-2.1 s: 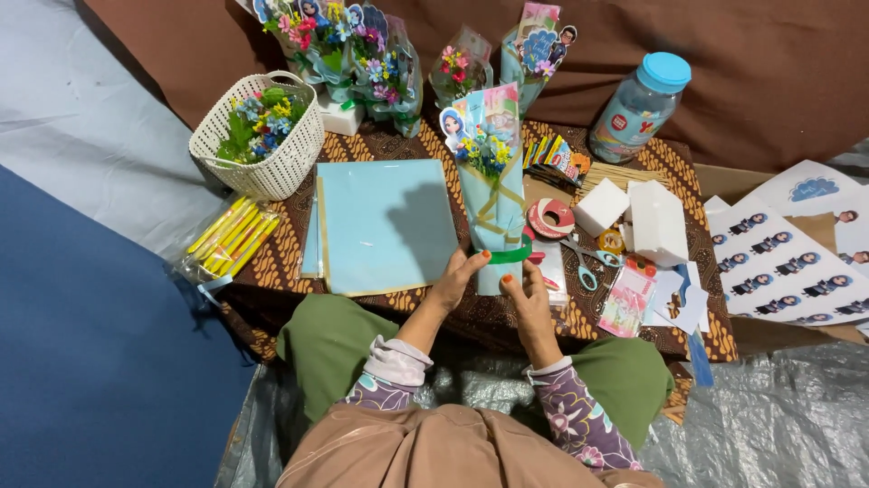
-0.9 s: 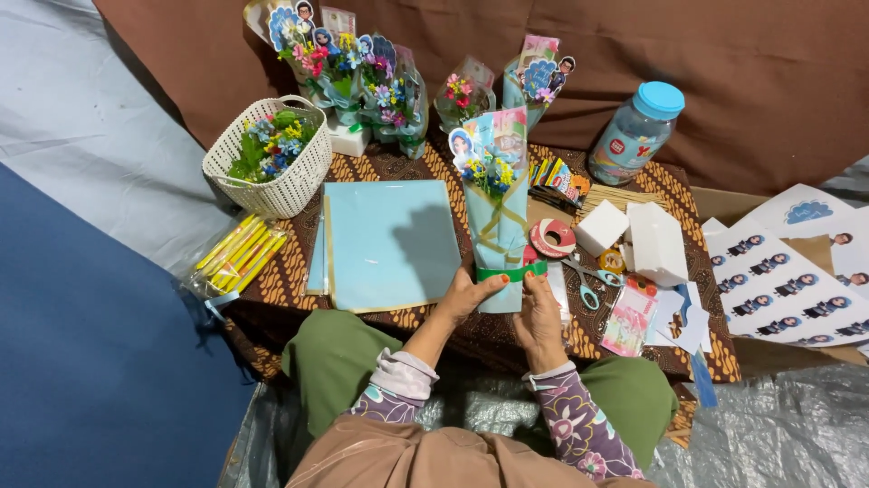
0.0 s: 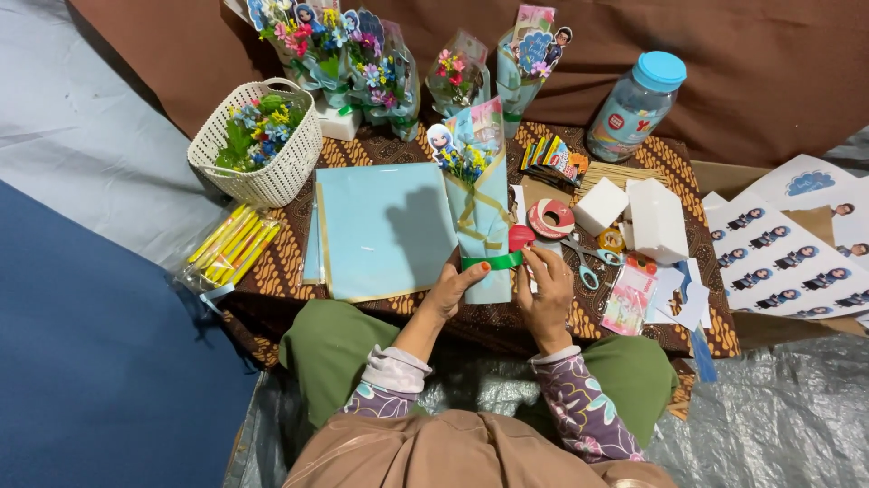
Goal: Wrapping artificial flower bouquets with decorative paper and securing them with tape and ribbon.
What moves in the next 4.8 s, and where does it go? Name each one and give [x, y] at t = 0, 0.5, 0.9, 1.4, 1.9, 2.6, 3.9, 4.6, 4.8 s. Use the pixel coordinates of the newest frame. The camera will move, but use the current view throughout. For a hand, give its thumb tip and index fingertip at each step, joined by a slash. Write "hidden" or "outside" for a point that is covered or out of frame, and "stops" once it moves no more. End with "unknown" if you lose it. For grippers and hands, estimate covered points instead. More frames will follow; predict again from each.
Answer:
blue-wrapped bouquet with yellow and blue flowers: [478, 198] [484, 201] [489, 200] [493, 207] [502, 191] [517, 192] [475, 210] [467, 205] [455, 211]
left hand: [494, 264]/[483, 240] [497, 267]/[487, 242] [498, 259]/[493, 249] [493, 254]/[494, 255] [509, 275]/[491, 242] [512, 267]/[497, 243] [463, 270]/[484, 262] [475, 275]/[467, 261] [478, 281]/[456, 263]
right hand: [519, 265]/[520, 250] [521, 265]/[518, 255] [526, 264]/[522, 253] [515, 278]/[513, 265] [560, 268]/[551, 250] [502, 285]/[523, 250] [506, 295]/[518, 269] [478, 290]/[510, 261] [472, 288]/[496, 262]

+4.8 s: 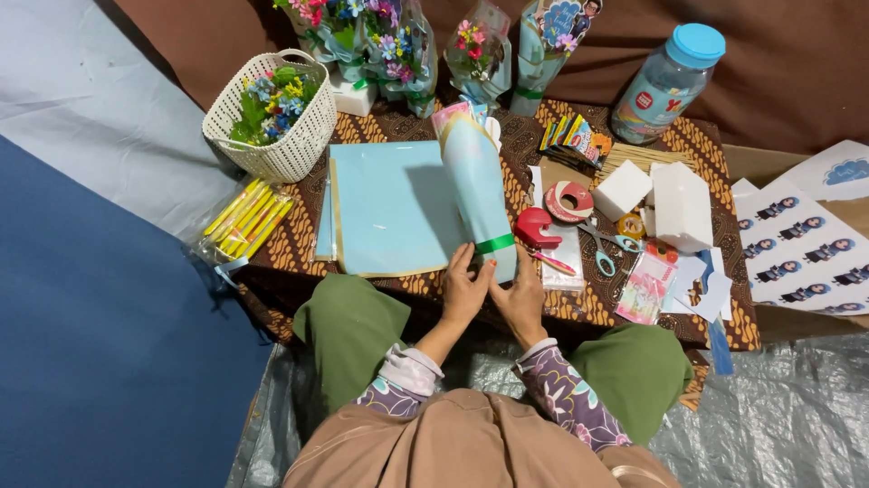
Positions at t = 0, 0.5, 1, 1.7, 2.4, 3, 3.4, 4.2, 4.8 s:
blue-wrapped bouquet with yellow and blue flowers: [475, 190] [473, 200] [485, 203] [494, 203] [510, 189] stops
red tape dispenser: [536, 228] [536, 228] [536, 228] [536, 228] [565, 204] [576, 219] [568, 241] [556, 254] [545, 254]
left hand: [495, 263]/[472, 244] [505, 277]/[474, 249] [517, 302]/[487, 253] [522, 300]/[492, 253] [520, 266]/[501, 224] [532, 262]/[528, 231] [524, 273]/[529, 246] stops
right hand: [488, 270]/[514, 244] [493, 276]/[511, 250] [489, 296]/[510, 251] [565, 251]/[571, 237] [559, 242]/[557, 233] [591, 254]/[590, 230] [565, 269]/[551, 255] [575, 280]/[571, 287] [572, 284]/[575, 291]

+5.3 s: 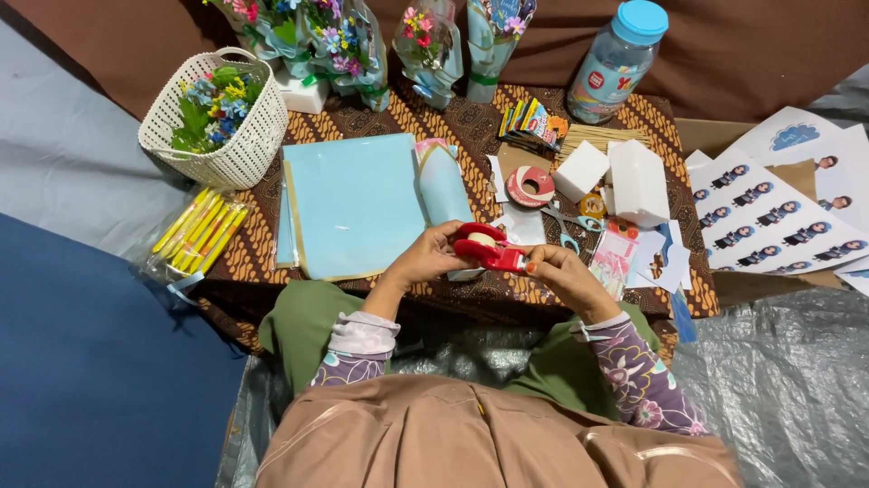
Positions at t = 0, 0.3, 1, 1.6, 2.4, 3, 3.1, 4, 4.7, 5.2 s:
blue-wrapped bouquet with yellow and blue flowers: [441, 190] [441, 190] [441, 190] [441, 190] [434, 187] [446, 154] [439, 150] [440, 163] [455, 162] [471, 150]
red tape dispenser: [489, 248] [491, 247] [530, 235] [551, 224] [537, 243] stops
left hand: [477, 266]/[479, 234] [479, 266]/[481, 233] [531, 253]/[520, 228] [435, 281]/[422, 273] [446, 256]/[442, 246] [490, 258]/[466, 211] [488, 254]/[463, 205] [472, 268]/[455, 216] [463, 270]/[463, 217] [450, 255]/[454, 225]
right hand: [531, 272]/[538, 277] [530, 269]/[537, 274] [550, 254]/[603, 206] [567, 236]/[615, 199] [474, 250]/[519, 217] [494, 243]/[547, 175] [496, 245]/[545, 170] [506, 221]/[536, 176] [501, 233]/[525, 185] [499, 235]/[521, 193]

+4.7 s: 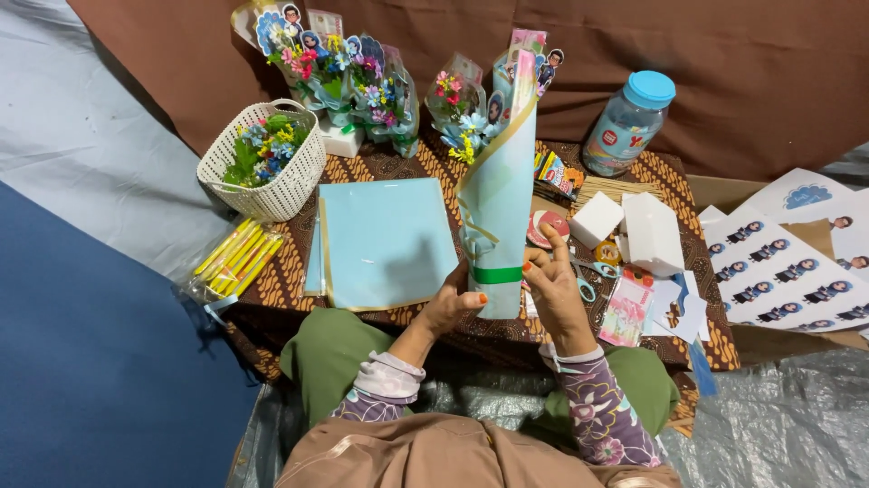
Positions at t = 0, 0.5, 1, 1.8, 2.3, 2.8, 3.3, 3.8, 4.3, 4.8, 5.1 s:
blue-wrapped bouquet with yellow and blue flowers: [498, 192] [503, 187] [491, 194] [490, 201] [485, 204] [485, 207] [492, 209] [498, 210] [500, 206] [488, 200] [469, 193]
left hand: [487, 300]/[488, 252] [472, 289]/[476, 262] [500, 278]/[492, 245] [505, 287]/[485, 241] [498, 286]/[484, 247] [501, 292]/[483, 250] [506, 298]/[485, 253] [512, 303]/[486, 253] [511, 304]/[483, 259] [514, 295]/[485, 250] [489, 273]/[477, 243]
right hand: [523, 267]/[545, 225] [520, 270]/[541, 233] [522, 269]/[558, 234] [515, 282]/[556, 241] [532, 273]/[554, 241] [525, 292]/[517, 285] [521, 291]/[514, 289] [514, 290]/[513, 294] [509, 288]/[511, 297] [507, 285]/[516, 298] [509, 295]/[517, 287]

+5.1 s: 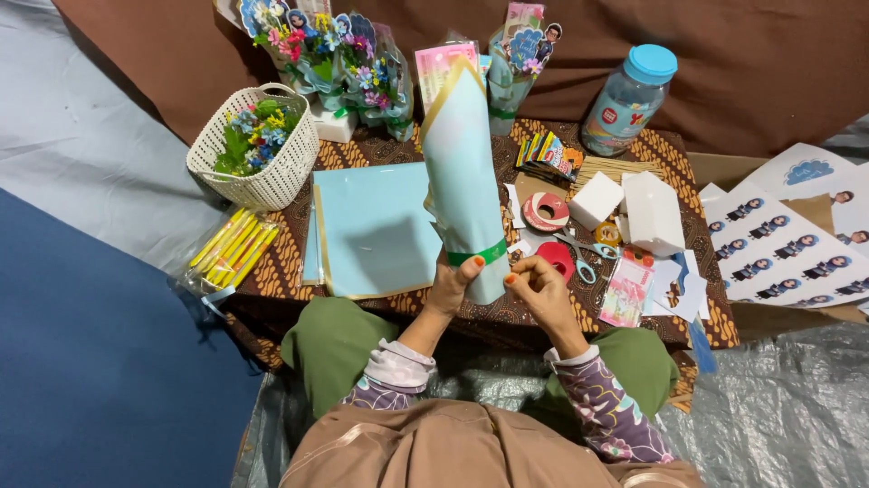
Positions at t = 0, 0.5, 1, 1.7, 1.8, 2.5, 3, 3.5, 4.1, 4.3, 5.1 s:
blue-wrapped bouquet with yellow and blue flowers: [462, 174] [486, 183] [526, 180] [505, 203] [503, 205] [493, 232] [599, 121] [594, 37] [580, 48] [577, 50] [557, 42]
left hand: [484, 257]/[471, 225] [495, 266]/[486, 233] [508, 280]/[466, 226] [478, 289]/[472, 250] [478, 286]/[470, 250] [495, 304]/[474, 260] [508, 232]/[480, 189] [481, 225]/[468, 188] [468, 215]/[458, 180] [468, 214]/[458, 181] [463, 197]/[463, 175]
right hand: [505, 278]/[513, 270] [523, 246]/[512, 226] [477, 283]/[514, 225] [495, 295]/[505, 248] [492, 294]/[500, 247] [489, 308]/[508, 284] [538, 177]/[570, 162] [552, 91]/[583, 85] [546, 102]/[578, 100] [547, 102]/[578, 97] [463, 116]/[476, 106]

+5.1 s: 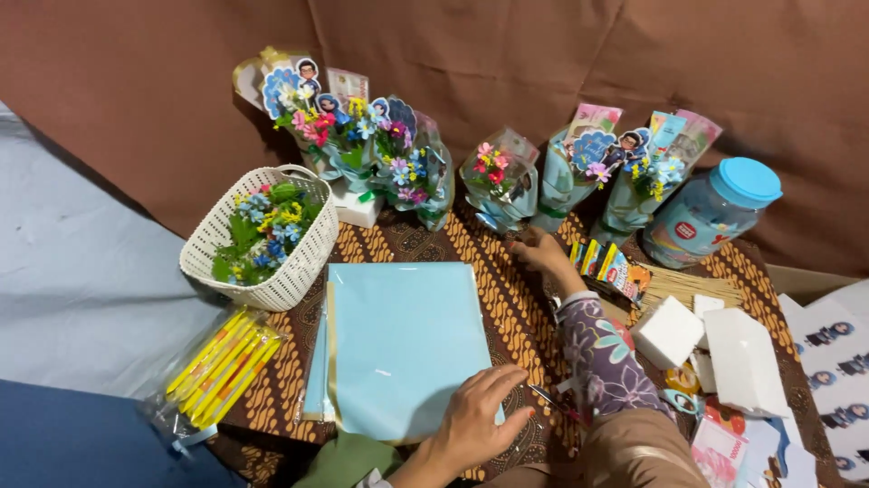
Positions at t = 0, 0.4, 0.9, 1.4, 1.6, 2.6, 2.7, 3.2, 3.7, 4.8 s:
bouquet with blue and purple flowers: [420, 176] [420, 176] [420, 176] [420, 176] [420, 176] [422, 178] [424, 176] [432, 170] stops
left hand: [525, 407]/[525, 372] [512, 416]/[510, 379] [509, 415]/[510, 379] [510, 407]/[508, 378] [507, 407]/[507, 378] [497, 406]/[497, 376] [496, 407]/[497, 377] [497, 405]/[498, 375] [494, 398]/[494, 368] [502, 405]/[502, 375]
right hand: [515, 248]/[530, 231] [506, 222]/[513, 207] [493, 227]/[520, 211] [487, 222]/[510, 218] [484, 225]/[507, 222] [436, 203]/[451, 191] [445, 199]/[456, 186] [457, 186]/[453, 180] [450, 209]/[462, 193] [498, 222]/[513, 213]

